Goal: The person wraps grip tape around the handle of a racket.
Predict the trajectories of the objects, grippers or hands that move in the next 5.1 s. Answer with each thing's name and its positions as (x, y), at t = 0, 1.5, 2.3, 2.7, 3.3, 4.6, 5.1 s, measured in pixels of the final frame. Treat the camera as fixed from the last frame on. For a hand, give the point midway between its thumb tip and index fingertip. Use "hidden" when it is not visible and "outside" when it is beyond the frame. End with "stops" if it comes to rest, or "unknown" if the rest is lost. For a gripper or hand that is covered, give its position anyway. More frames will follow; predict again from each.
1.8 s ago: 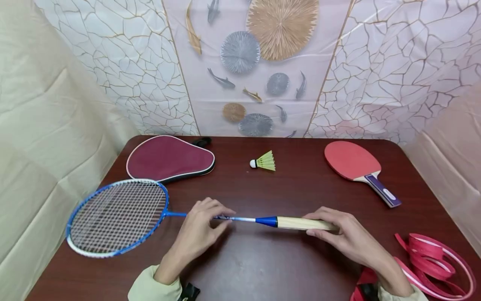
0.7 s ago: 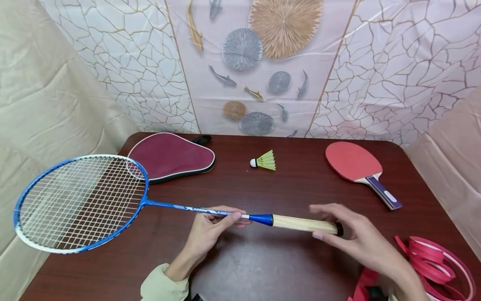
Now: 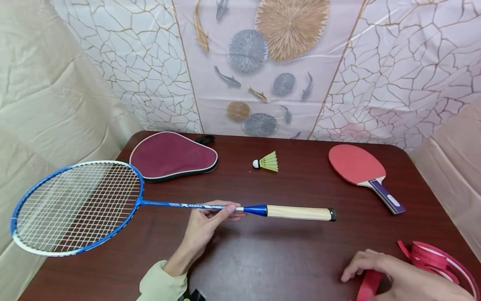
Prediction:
blue and white badminton racket: (162, 203) (168, 202) (171, 202) (173, 202) (170, 197) (160, 173) (161, 173)
red grip tape: (432, 263) (427, 256) (430, 262) (427, 261) (422, 260) (421, 263) (418, 258)
left hand: (239, 205) (243, 207) (245, 209) (246, 211) (247, 211) (264, 215) (263, 216)
right hand: (357, 287) (339, 189) (291, 219) (281, 220) (277, 220) (266, 218) (265, 221)

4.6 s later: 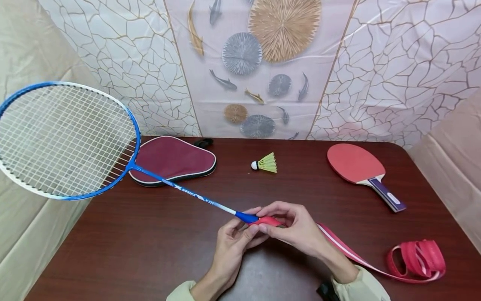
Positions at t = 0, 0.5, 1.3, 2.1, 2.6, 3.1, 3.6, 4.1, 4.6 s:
blue and white badminton racket: (158, 177) (159, 177) (154, 185) (154, 183) (153, 188) (153, 186) (156, 179) (162, 174) (158, 190)

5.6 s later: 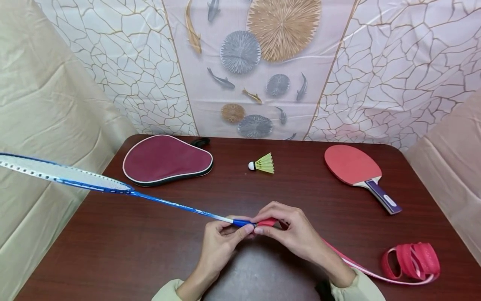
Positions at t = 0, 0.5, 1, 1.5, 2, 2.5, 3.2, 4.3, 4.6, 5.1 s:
blue and white badminton racket: (156, 200) (160, 198) (162, 197) (163, 193) (162, 192) (161, 192) (163, 193) (157, 201) (158, 198) (160, 195)
left hand: (257, 222) (262, 227) (263, 229) (265, 230) (264, 231) (263, 230) (263, 231) (267, 238) stops
right hand: (260, 225) (269, 229) (266, 226) (266, 228) (272, 228) (267, 228) (268, 227) (271, 234) (272, 235) (272, 240)

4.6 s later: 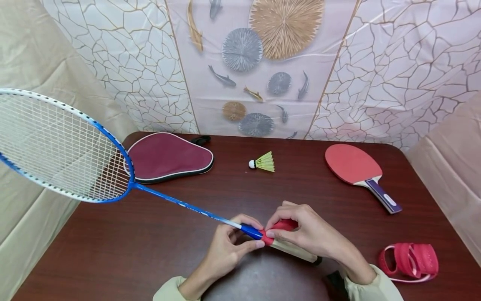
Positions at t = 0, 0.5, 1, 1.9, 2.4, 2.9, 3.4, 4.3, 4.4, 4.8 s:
blue and white badminton racket: (159, 195) (161, 192) (167, 191) (168, 188) (168, 187) (175, 178) (173, 181) (170, 182) (169, 182) (173, 180)
left hand: (266, 233) (268, 234) (268, 232) (267, 233) (268, 238) (267, 240) (268, 243) (267, 242) stops
right hand: (272, 232) (272, 237) (273, 239) (274, 235) (273, 239) stops

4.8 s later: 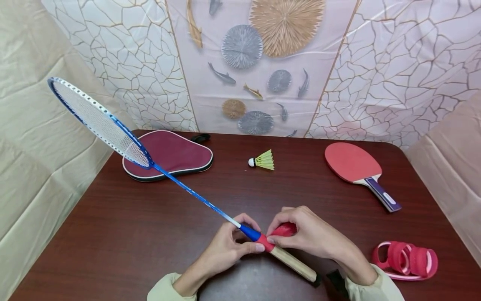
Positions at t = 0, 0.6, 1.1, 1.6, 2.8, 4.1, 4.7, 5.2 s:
blue and white badminton racket: (172, 178) (176, 179) (167, 183) (166, 186) (160, 188) (173, 175) (164, 181) (166, 179)

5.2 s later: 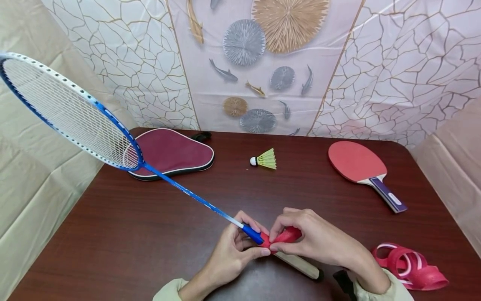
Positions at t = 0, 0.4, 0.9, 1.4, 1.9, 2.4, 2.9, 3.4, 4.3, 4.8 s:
blue and white badminton racket: (165, 179) (165, 181) (167, 180) (171, 177) (169, 179) (169, 178) (169, 179) (168, 179) (159, 186) (155, 191)

